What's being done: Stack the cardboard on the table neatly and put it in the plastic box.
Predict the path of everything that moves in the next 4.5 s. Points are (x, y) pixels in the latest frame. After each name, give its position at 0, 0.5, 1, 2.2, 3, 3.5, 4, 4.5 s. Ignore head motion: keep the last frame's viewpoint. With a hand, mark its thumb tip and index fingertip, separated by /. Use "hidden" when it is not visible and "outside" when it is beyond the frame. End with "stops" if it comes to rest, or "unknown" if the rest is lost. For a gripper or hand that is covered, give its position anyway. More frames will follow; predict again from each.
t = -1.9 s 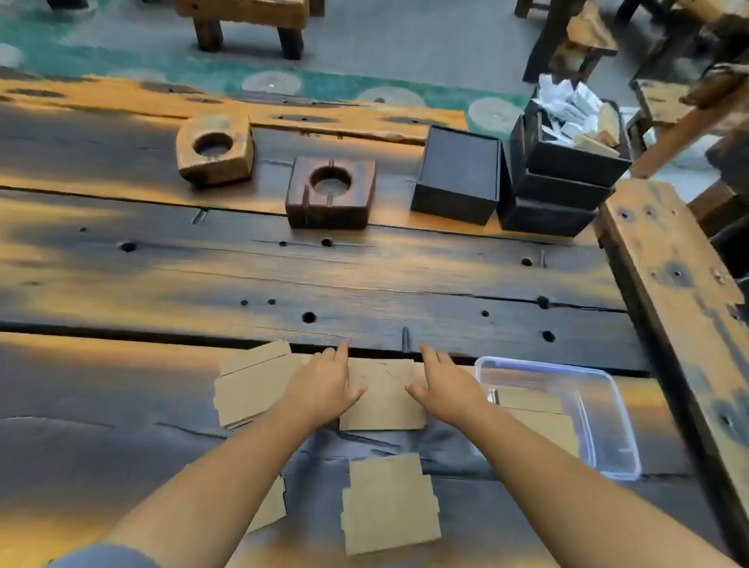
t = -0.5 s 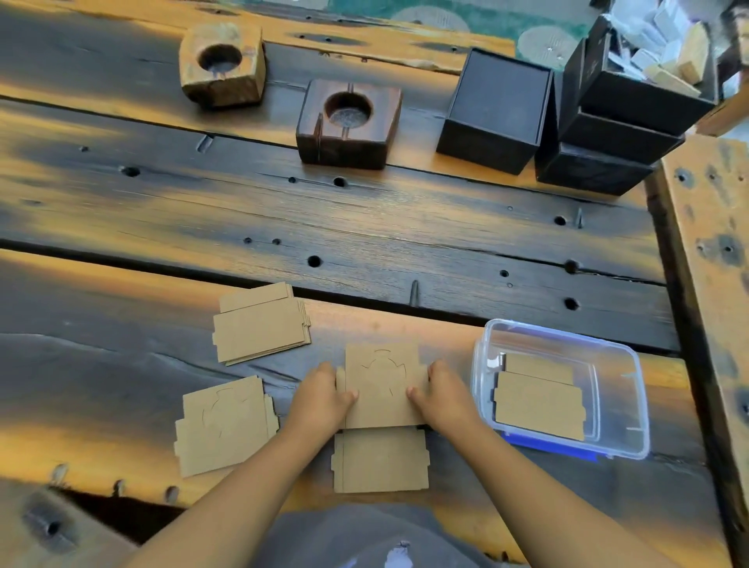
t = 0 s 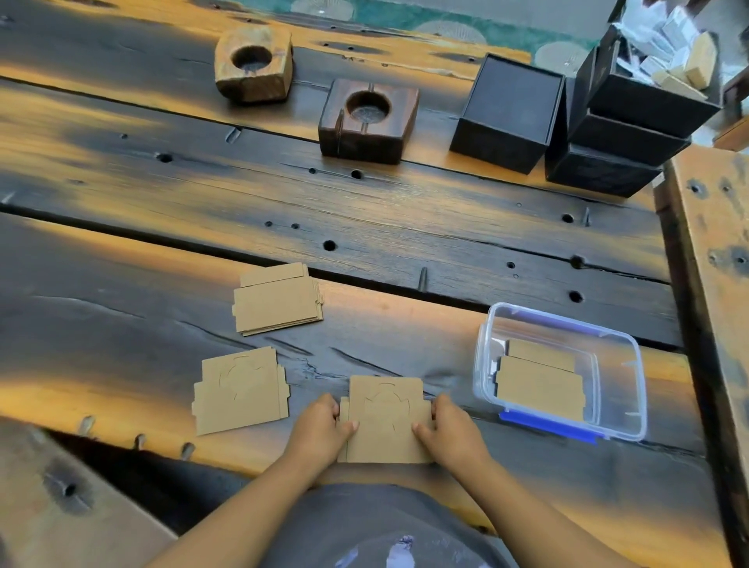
brown cardboard stack with die-cut pattern: (385, 419) (387, 428) (383, 431) (223, 385) (233, 368) (261, 293) (266, 287) (265, 287)
left hand: (355, 420)/(336, 417) (357, 430)/(339, 424) (355, 441)/(333, 441) (209, 403)/(191, 397) (214, 390)/(204, 382) (240, 311)/(230, 304) (248, 306)/(239, 300) (250, 306)/(234, 297)
right hand: (417, 420)/(433, 417) (423, 427)/(436, 422) (415, 426)/(428, 423) (269, 387)/(282, 378) (277, 371)/(295, 361) (298, 299)/(316, 291) (302, 298)/(317, 287) (298, 290)/(318, 280)

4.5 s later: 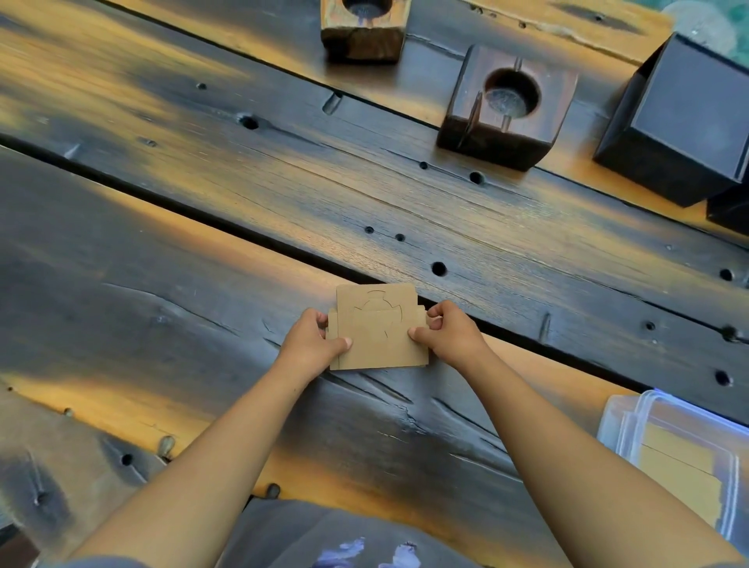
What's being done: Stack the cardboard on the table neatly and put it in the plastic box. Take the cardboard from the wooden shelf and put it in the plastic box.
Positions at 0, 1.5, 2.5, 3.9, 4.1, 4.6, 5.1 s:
brown cardboard stack with die-cut pattern: (377, 327) (731, 484) (701, 486) (709, 491) (709, 491) hidden hidden
left hand: (351, 339)/(330, 323) (706, 492)/(667, 453) (676, 492)/(643, 468) outside outside outside unknown
right hand: (408, 328)/(428, 315) outside (736, 507)/(731, 499) outside outside outside unknown

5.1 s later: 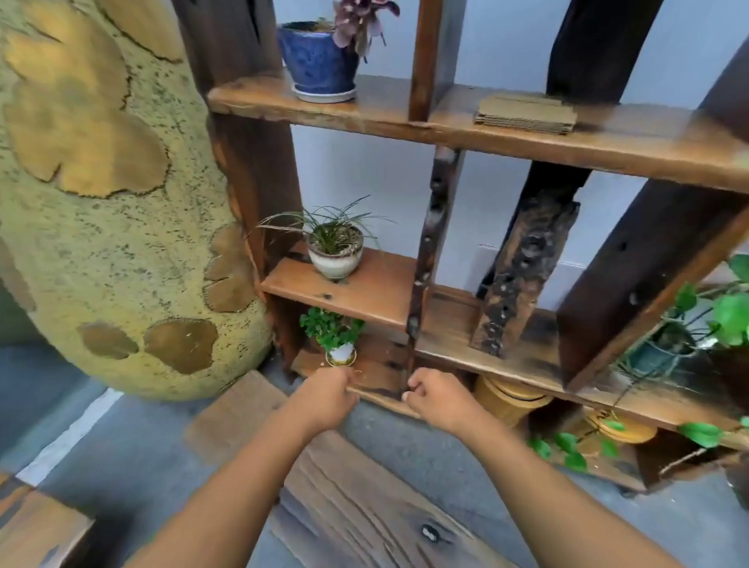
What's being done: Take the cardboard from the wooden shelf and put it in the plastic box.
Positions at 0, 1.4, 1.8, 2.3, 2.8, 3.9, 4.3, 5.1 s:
plain brown cardboard stack with flap: (525, 112) (526, 103) (526, 107) (533, 100) (507, 264) outside hidden hidden
left hand: (354, 392)/(350, 388) (512, 93)/(484, 94) (516, 103)/(485, 102) (517, 103)/(484, 90) (481, 261)/(459, 246) outside unknown
right hand: (402, 394)/(408, 390) (552, 95)/(573, 112) (544, 113)/(568, 119) (547, 115)/(590, 111) (536, 295)/(559, 297) outside unknown

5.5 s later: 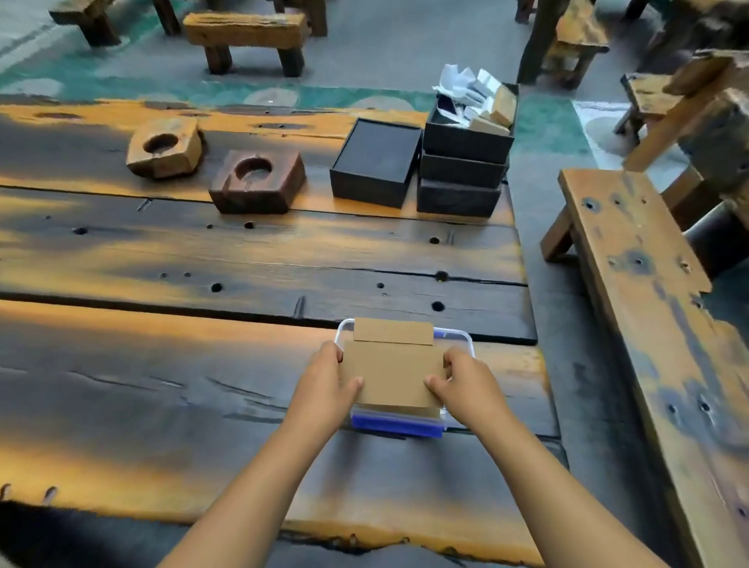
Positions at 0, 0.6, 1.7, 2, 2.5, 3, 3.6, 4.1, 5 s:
plain brown cardboard stack with flap: (393, 364) (398, 374) (402, 380) (402, 380) (401, 383) (400, 385) (400, 383) (400, 388) (397, 393)
left hand: (358, 375)/(342, 364) (369, 376)/(358, 367) (392, 381)/(372, 368) (391, 383)/(373, 367) (396, 382)/(372, 372) (394, 381)/(375, 373) (395, 380)/(386, 371) (384, 389)/(373, 379) (379, 395)/(370, 382)
right hand: (431, 374)/(443, 371) (428, 385)/(441, 383) (411, 382)/(431, 368) (410, 380)/(427, 374) (406, 376)/(425, 380) (407, 383)/(428, 374) (406, 385)/(426, 373) (412, 392)/(427, 375) (412, 399)/(422, 386)

